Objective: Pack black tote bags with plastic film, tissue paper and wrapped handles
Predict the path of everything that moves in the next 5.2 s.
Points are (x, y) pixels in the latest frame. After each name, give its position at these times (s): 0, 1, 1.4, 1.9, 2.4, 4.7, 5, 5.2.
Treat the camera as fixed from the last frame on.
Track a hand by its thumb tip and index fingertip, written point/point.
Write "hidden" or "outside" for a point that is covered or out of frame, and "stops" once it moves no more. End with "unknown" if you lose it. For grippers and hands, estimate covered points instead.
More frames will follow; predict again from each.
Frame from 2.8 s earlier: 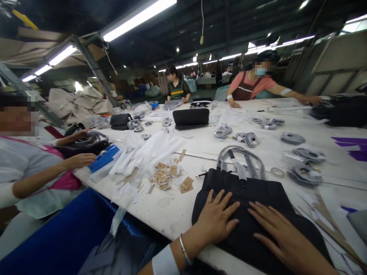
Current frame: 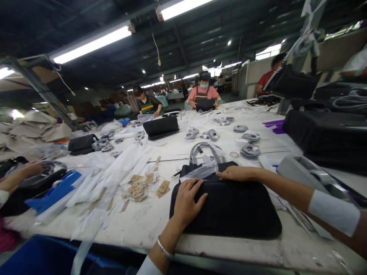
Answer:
black tote bag with wrapped handles: (222, 200) (222, 202) (220, 203) (219, 202) (218, 204) (207, 179) (218, 197) (220, 200)
long translucent wrapping strip: (200, 173) (201, 175) (166, 178) (249, 171) (252, 171) (192, 143) (189, 171) (189, 171)
left hand: (205, 194)/(205, 181) (192, 179)/(191, 177) (158, 184)/(159, 174) (182, 193)/(180, 184) (180, 192)/(176, 186) unknown
right hand: (216, 179)/(225, 187) (215, 187)/(219, 186) (215, 187)/(218, 187) (252, 180)/(248, 181) (260, 191)/(256, 175) (192, 173)/(188, 159) (198, 194)/(195, 182) (199, 202)/(195, 187)

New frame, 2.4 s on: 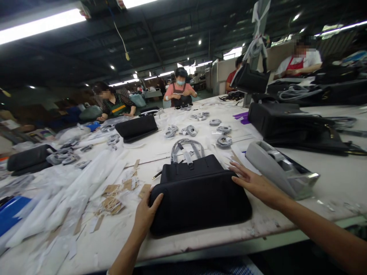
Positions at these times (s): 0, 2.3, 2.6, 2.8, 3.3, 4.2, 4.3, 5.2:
black tote bag with wrapped handles: (198, 196) (185, 173) (199, 189) (201, 192) (204, 195) (202, 194) (202, 194) (192, 199)
long translucent wrapping strip: (225, 160) (167, 140) (168, 170) (168, 170) (167, 177) (115, 206) (146, 187) (189, 193)
right hand: (232, 177)/(229, 162) (169, 172)/(165, 158) (179, 191)/(175, 180) (181, 199)/(177, 184) (182, 202)/(176, 185) (182, 202)/(175, 186) (182, 202)/(176, 186) (242, 173)/(251, 181)

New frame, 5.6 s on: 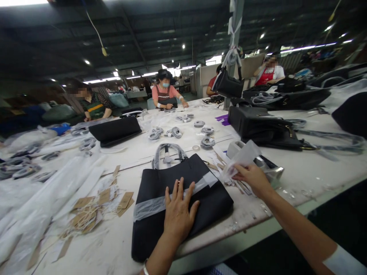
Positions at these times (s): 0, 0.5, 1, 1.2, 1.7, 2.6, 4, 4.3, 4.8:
black tote bag with wrapped handles: (178, 202) (179, 201) (181, 199) (181, 200) (185, 196) stops
long translucent wrapping strip: (175, 198) (176, 198) (177, 197) (177, 197) (188, 191) (193, 190) (204, 176) (214, 184) (202, 183)
left hand: (196, 200)/(194, 182) (198, 200)/(197, 184) (199, 200)/(196, 182) (186, 196)/(185, 181) (191, 191)/(192, 188) (192, 194)/(188, 193) (206, 174)/(205, 169) (214, 179)/(213, 178) (211, 176)/(215, 174)
right hand: (233, 165)/(233, 168) (223, 156)/(218, 156) (195, 184)/(193, 177) (198, 182)/(195, 176) (213, 188)/(205, 178) (219, 184)/(211, 178) (226, 184)/(220, 176) (241, 178)/(235, 170) (211, 185)/(205, 175)

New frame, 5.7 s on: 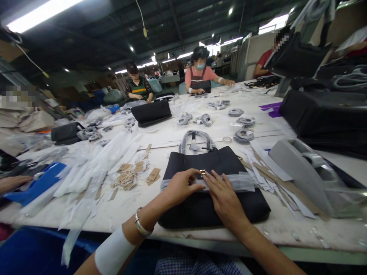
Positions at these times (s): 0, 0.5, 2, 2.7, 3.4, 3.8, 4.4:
long translucent wrapping strip: (209, 183) (204, 184) (205, 184) (206, 185) (203, 185) (200, 186) (199, 187)
left hand: (203, 186)/(202, 175) (190, 180)/(195, 170) (224, 214)/(227, 200) (207, 210)/(205, 190) (228, 211)/(223, 189) stops
right hand: (212, 189)/(200, 175) (211, 203)/(204, 185) (207, 189)/(198, 185) (204, 193)/(194, 186) (222, 199)/(208, 192) (333, 166)/(331, 163) (352, 162)/(342, 166)

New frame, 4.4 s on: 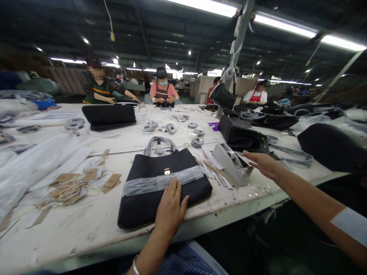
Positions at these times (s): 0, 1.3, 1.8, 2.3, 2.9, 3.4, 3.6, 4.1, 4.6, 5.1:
right hand: (243, 152)/(240, 155) (273, 172)/(260, 168) (187, 172)/(189, 175) (162, 183)/(165, 184) (154, 187)/(158, 186) (149, 186)/(155, 186) (145, 190)/(150, 189) (176, 146)/(176, 144) (239, 157)/(241, 163) (262, 153)/(259, 154)

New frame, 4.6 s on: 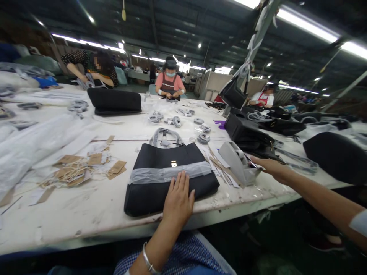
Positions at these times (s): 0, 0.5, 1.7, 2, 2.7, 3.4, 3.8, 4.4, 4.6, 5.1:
black tote bag with wrapped handles: (170, 176) (170, 176) (170, 176) (170, 176) (170, 176) (170, 176) (170, 176) (170, 176) (174, 172) (180, 169)
long translucent wrapping strip: (171, 173) (171, 174) (170, 173) (174, 173) (174, 174) (176, 174) (177, 172) (174, 172) (172, 173) (179, 172)
left hand: (194, 191)/(189, 175) (192, 191)/(189, 176) (194, 190)/(189, 176) (194, 191)/(189, 175) (195, 191)/(188, 175) (195, 190)/(188, 175) (195, 191)/(188, 175) (192, 191)/(194, 179) (177, 181)/(182, 173) (181, 191)/(179, 173)
right hand: (249, 157)/(249, 164) (277, 155)/(273, 156) (271, 171)/(259, 169) (203, 160)/(200, 164) (162, 171)/(168, 171) (159, 173)/(163, 172) (145, 158)/(143, 160) (181, 170)/(173, 158) (186, 184)/(182, 166) (178, 182)/(175, 166)

